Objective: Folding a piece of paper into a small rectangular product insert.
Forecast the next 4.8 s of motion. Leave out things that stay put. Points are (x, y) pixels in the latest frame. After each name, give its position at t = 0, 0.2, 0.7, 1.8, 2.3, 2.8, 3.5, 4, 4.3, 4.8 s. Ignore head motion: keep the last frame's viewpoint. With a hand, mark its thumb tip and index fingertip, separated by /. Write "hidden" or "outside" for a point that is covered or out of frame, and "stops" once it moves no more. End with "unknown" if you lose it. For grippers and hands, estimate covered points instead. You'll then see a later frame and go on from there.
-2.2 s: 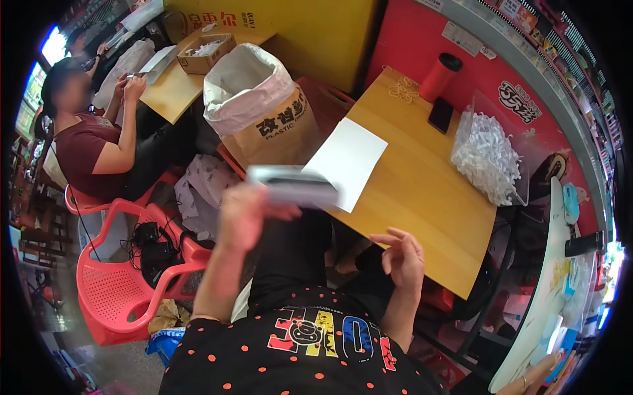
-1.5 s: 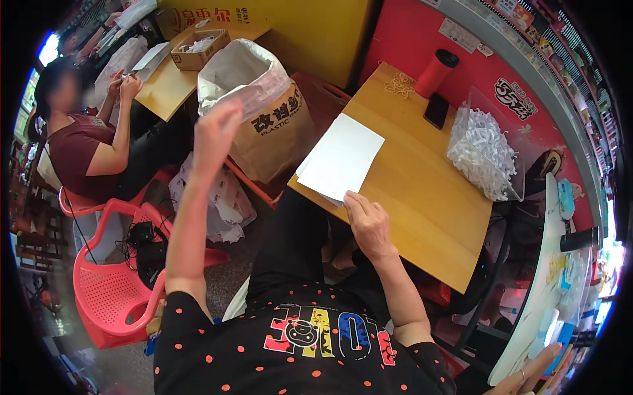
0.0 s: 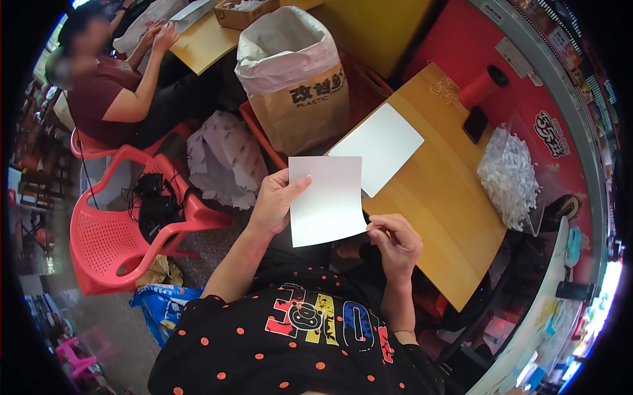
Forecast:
umbrella-print paper sheet: (326, 199) (326, 212) (344, 223) (368, 211) (360, 212) stops
left hand: (307, 177)/(316, 172) (309, 205)/(319, 192) (320, 238)/(336, 232) (337, 224)/(345, 217) (332, 215)/(340, 215) (334, 215)/(346, 214) (338, 214)/(347, 214) (341, 220)/(349, 217) (344, 217)/(352, 214) (356, 228)/(345, 224)
right hand: (369, 228)/(371, 224) (377, 219)/(375, 218) (370, 217)/(367, 216) (383, 224)/(388, 226) (380, 223)/(380, 221) (384, 223)/(383, 222) (375, 220)/(373, 216) (375, 217)/(373, 214) (374, 216)/(374, 211) (391, 227)/(392, 224)

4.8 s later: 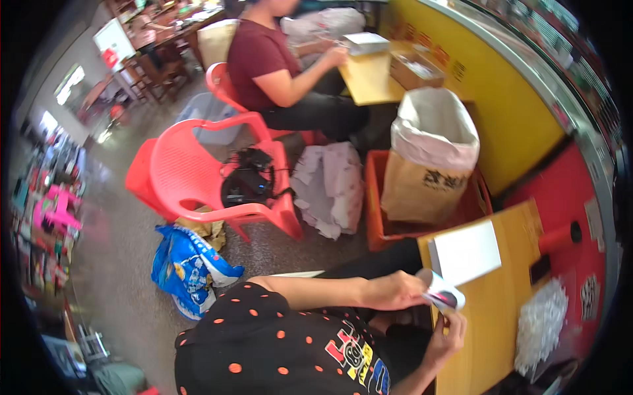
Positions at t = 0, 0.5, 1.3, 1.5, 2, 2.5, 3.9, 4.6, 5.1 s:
umbrella-print paper sheet: (442, 291) (456, 305) (442, 302) (443, 303) (439, 306) (433, 310) (447, 318) (450, 302) (447, 302)
left hand: (426, 304)/(419, 297) (437, 319)/(433, 311) (427, 311)/(435, 304) (427, 311)/(436, 305) (420, 313)/(430, 307) (413, 314)/(424, 308) (435, 317)/(441, 316) (442, 290)/(445, 297) (438, 293)/(443, 296)
right hand: (443, 318)/(447, 316) (454, 331)/(459, 330) (450, 327)/(458, 326) (450, 327)/(457, 328) (450, 331)/(455, 331) (444, 331)/(444, 330) (558, 347)/(559, 347) (456, 327)/(463, 329) (458, 325)/(457, 328)

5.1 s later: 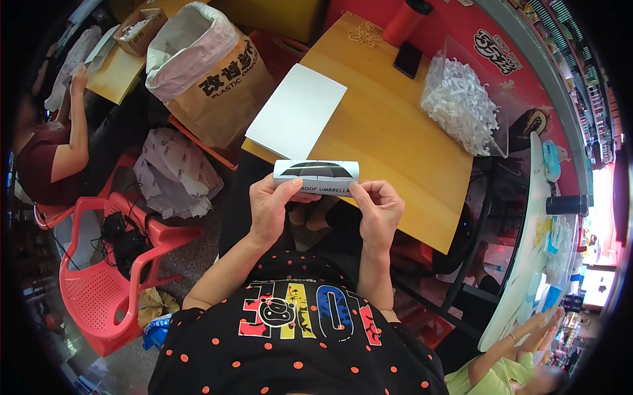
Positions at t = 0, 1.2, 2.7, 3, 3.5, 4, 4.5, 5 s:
umbrella-print paper sheet: (316, 177) (329, 183) hidden hidden hidden hidden hidden hidden
umbrella-print paper sheet: (297, 112) (297, 112) (269, 167) (289, 189) (302, 192) (308, 189) stops
left hand: (295, 180)/(307, 176) (301, 185)/(315, 188) (227, 151)/(259, 153) (265, 192)/(267, 149) (276, 207)/(293, 206) (280, 207)/(289, 200) (280, 201)/(291, 187) (284, 200)/(293, 191)
right hand: (355, 184)/(358, 187) (363, 182)/(354, 189) (311, 204)/(306, 193) (326, 224)/(326, 216) (339, 187)/(333, 188) (342, 191)/(342, 188) (336, 194)/(343, 195) (336, 193)/(339, 188)

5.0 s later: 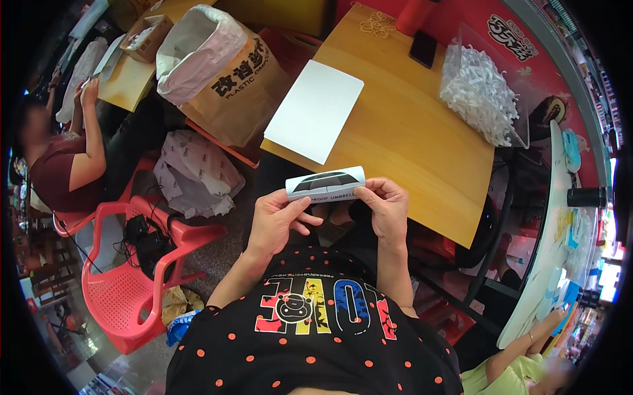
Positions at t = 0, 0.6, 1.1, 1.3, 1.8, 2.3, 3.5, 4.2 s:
left hand: (305, 199)/(313, 190) (300, 191)/(312, 190) (296, 191)/(307, 188) (295, 191)/(306, 188) (301, 191)/(314, 189) (312, 200)/(317, 192) (327, 199)/(328, 185) (317, 209)/(320, 197)
right hand: (357, 191)/(361, 185) (357, 193)/(360, 188) (352, 193)/(352, 187) (347, 194)/(342, 184) (348, 192)/(341, 190) (346, 191)/(341, 188) (367, 200)/(372, 195) (377, 193)/(378, 188)

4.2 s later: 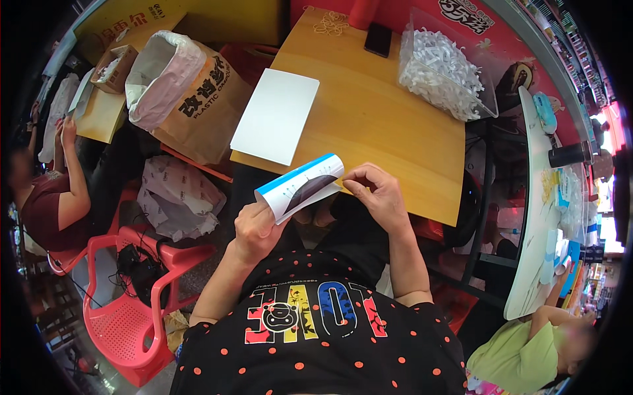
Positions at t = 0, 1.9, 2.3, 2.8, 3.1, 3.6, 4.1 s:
umbrella-print paper sheet: (300, 188) (321, 190) (313, 173) (312, 180) (313, 182) (313, 178) (294, 194)
left hand: (289, 209)/(288, 197) (309, 204)/(315, 195) (297, 180)/(305, 174) (297, 188)/(304, 183) (300, 191)/(305, 187) (303, 184)/(309, 181) (264, 202)/(260, 209)
right hand: (346, 185)/(346, 180) (491, 69)/(490, 70) (401, 157)/(405, 155) (352, 181)/(356, 185) (332, 188)/(331, 179) (335, 178)/(332, 174) (330, 199)/(325, 205)

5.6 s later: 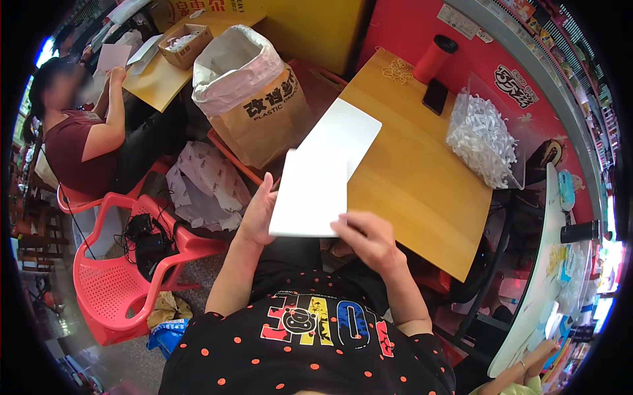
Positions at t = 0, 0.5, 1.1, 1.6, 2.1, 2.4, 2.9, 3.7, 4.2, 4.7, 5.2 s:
umbrella-print paper sheet: (310, 193) (332, 222) (342, 216) (340, 214) (335, 214) (335, 215) (337, 217) (338, 213) (331, 213) (331, 210) (334, 213)
left hand: (266, 175)/(305, 189) (318, 239)/(334, 231) (318, 232)/(328, 225) (325, 224)/(333, 217) (319, 218)/(327, 215) (318, 216)/(326, 214) (319, 216)/(327, 217) (326, 215)/(334, 215) (319, 213)/(326, 215) (324, 221)/(327, 211) (333, 228)/(331, 220)
right hand: (347, 232)/(340, 223) (372, 219)/(366, 219) (375, 218)/(376, 214) (369, 218)/(375, 218) (369, 214)/(368, 215) (365, 217)/(368, 216) (359, 220)/(354, 218) (362, 216)/(355, 213) (357, 218)/(352, 212) (364, 228)/(366, 224) (363, 232)/(365, 221)

